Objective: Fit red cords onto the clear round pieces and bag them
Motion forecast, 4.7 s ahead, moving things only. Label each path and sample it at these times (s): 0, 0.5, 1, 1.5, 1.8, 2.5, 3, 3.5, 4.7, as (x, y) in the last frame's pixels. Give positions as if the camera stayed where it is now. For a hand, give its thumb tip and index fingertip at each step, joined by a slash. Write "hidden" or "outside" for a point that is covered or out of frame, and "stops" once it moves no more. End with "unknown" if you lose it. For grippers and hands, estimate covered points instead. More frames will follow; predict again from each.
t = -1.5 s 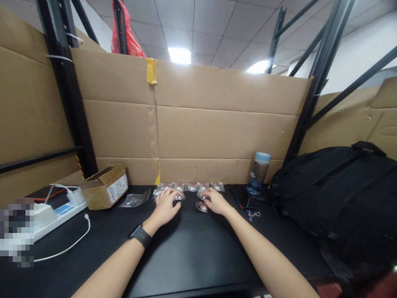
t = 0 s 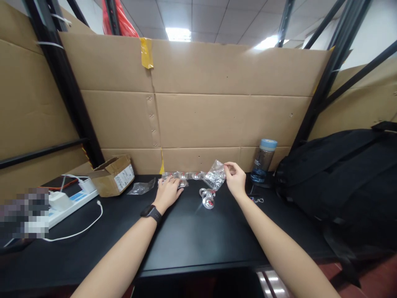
clear plastic bag: (215, 175) (185, 197) hidden hidden hidden hidden hidden hidden hidden
clear plastic bag: (182, 183) (180, 183) (178, 182) (181, 187) (184, 185) (192, 188) (185, 190) (183, 191) (186, 186)
clear plastic bag: (220, 174) (220, 174) (220, 174) (220, 174) (219, 173) (218, 177) (218, 182) (218, 185) (223, 184)
shiny round piece with red cord: hidden hidden (179, 182) (182, 182) (184, 182) (190, 186) (187, 184) (185, 185) (188, 177)
shiny round piece with red cord: (220, 175) (220, 175) (220, 175) (220, 175) (220, 176) (218, 177) (217, 178) (216, 182) (210, 183)
left hand: (182, 186)/(182, 182) (178, 183)/(177, 179) (173, 186)/(174, 176) (176, 180)/(178, 181) (177, 178)/(178, 176) (184, 182)/(187, 182) (183, 180)/(185, 180) (177, 183)/(188, 184) (180, 180)/(187, 172)
right hand: (225, 167)/(224, 166) (200, 188)/(199, 180) (204, 188)/(201, 180) (203, 191)/(200, 186) (216, 181)/(211, 178) (223, 177)/(220, 177) (221, 173)/(217, 173) (221, 174)/(218, 174) (228, 172)/(225, 170)

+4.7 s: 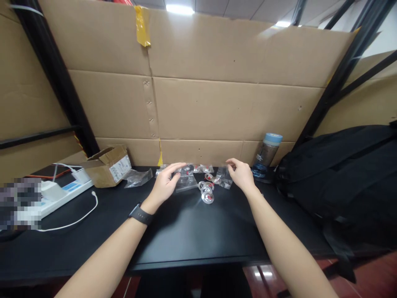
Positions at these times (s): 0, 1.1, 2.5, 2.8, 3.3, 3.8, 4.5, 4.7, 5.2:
clear plastic bag: (185, 180) (192, 191) hidden hidden hidden hidden hidden hidden hidden
clear plastic bag: (223, 178) (191, 163) hidden hidden hidden hidden hidden hidden hidden
clear plastic bag: hidden hidden (167, 172) (186, 180) (179, 167) hidden hidden hidden hidden
shiny round piece with red cord: hidden hidden hidden (184, 175) (196, 180) stops
left hand: (179, 173)/(187, 165) (189, 185)/(197, 173) (167, 175)/(169, 174) (181, 171)/(184, 171) (171, 162)/(174, 159) (164, 176)/(168, 164) (170, 176)/(170, 167) (169, 176)/(169, 170) (171, 176)/(170, 171)
right hand: (230, 166)/(226, 164) (201, 181)/(198, 177) (219, 166)/(215, 167) (218, 168)/(214, 168) (219, 167)/(215, 168) (218, 169)/(214, 169) (218, 168)/(213, 168) (219, 167)/(216, 167) (221, 166)/(217, 168)

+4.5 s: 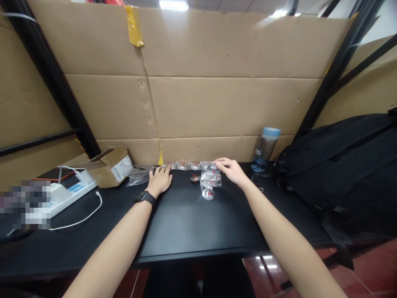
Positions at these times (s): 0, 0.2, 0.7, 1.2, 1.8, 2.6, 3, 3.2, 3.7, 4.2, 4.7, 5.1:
clear plastic bag: (211, 174) (214, 173) (215, 173) (217, 168) (217, 172) (209, 172) (217, 174) (215, 170) (216, 165) (218, 170) (181, 156) (165, 168)
clear plastic bag: hidden (170, 167) (170, 167) (177, 173) (187, 181) (157, 169) (149, 171) hidden hidden hidden hidden hidden
shiny round piece with red cord: hidden hidden (216, 170) (216, 167) (217, 169) (212, 167) (216, 169) (214, 172) (219, 182) stops
left hand: (171, 174)/(170, 165) (169, 174)/(169, 168) (171, 174)/(170, 169) (173, 174)/(171, 171) (180, 167)/(182, 169) (149, 158)/(149, 156) (176, 171)/(182, 165) (179, 169)/(181, 166) (179, 167)/(177, 171) (180, 156)/(180, 159) (165, 152)/(166, 153) (155, 160)/(154, 156)
right hand: (217, 164)/(212, 164) (218, 163)/(214, 163) (220, 162)/(216, 164) (221, 160)/(219, 162) (220, 160)/(218, 164) (217, 160)/(213, 162) (218, 160)/(214, 162) (220, 159)/(216, 161) (221, 158)/(217, 160) (226, 156)/(222, 157) (196, 149)/(192, 146) (207, 170)/(204, 164)

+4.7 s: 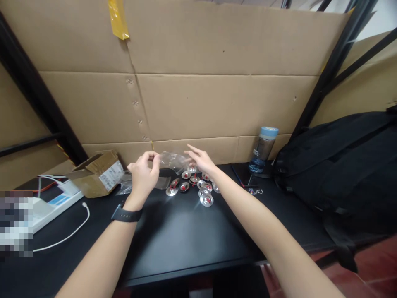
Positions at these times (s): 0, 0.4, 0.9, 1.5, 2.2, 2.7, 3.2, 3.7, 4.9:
clear plastic bag: (176, 161) (159, 174) hidden hidden hidden hidden hidden hidden hidden
clear plastic bag: hidden (204, 169) (206, 168) (215, 165) (202, 162) (163, 176) hidden hidden hidden
clear plastic bag: (191, 169) (191, 169) hidden hidden (140, 167) hidden hidden hidden hidden
left hand: (158, 157)/(159, 158) (148, 166)/(147, 161) (192, 171)/(191, 172) (192, 165)/(193, 169) (135, 156)/(132, 155) (161, 175)/(159, 163) (172, 187)/(173, 185) (195, 189)/(197, 189) (194, 182)/(196, 179)
right hand: (192, 152)/(188, 149) (205, 173)/(201, 167) (210, 162)/(207, 163) (224, 161)/(218, 158) (211, 165)/(210, 164) (195, 188)/(187, 173) (206, 181)/(200, 176) (189, 200)/(192, 195) (199, 176)/(194, 185)

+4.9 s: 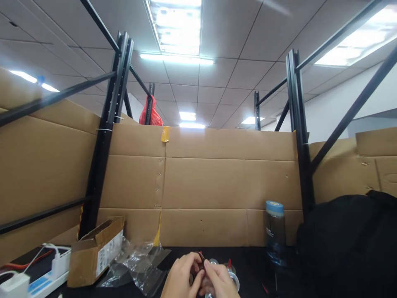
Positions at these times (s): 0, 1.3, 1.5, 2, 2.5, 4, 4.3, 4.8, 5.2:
left hand: (199, 272)/(201, 268) (173, 290)/(179, 290) (170, 281)/(178, 272) (183, 278)/(188, 272) (191, 272)/(192, 273) (199, 292)/(204, 291) (205, 279)/(206, 274) (207, 278)/(208, 284) (191, 276)/(192, 282)
right hand: (205, 261)/(198, 277) (219, 275)/(213, 255) (237, 275)/(234, 267) (240, 270)/(236, 263) (211, 278)/(207, 254) (224, 279)/(221, 281) (206, 267)/(206, 269) (206, 265)/(208, 270) (197, 288)/(198, 259)

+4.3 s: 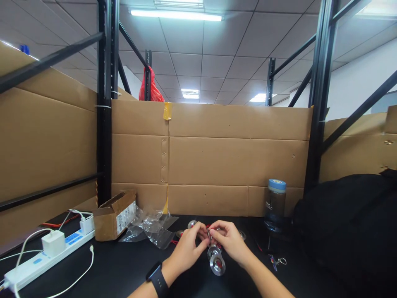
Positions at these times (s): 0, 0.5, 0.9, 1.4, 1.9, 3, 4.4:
left hand: (209, 239)/(210, 236) (211, 238)/(212, 242) (197, 236)/(198, 241) (181, 239)/(180, 242) (196, 232)/(198, 235) (178, 240)/(179, 243) (203, 243)/(204, 243)
right hand: (211, 231)/(210, 232) (211, 230)/(212, 233) (202, 245)/(204, 224) (243, 241)/(234, 230) (223, 234)/(220, 234) (241, 231)/(239, 231) (203, 257)/(202, 235)

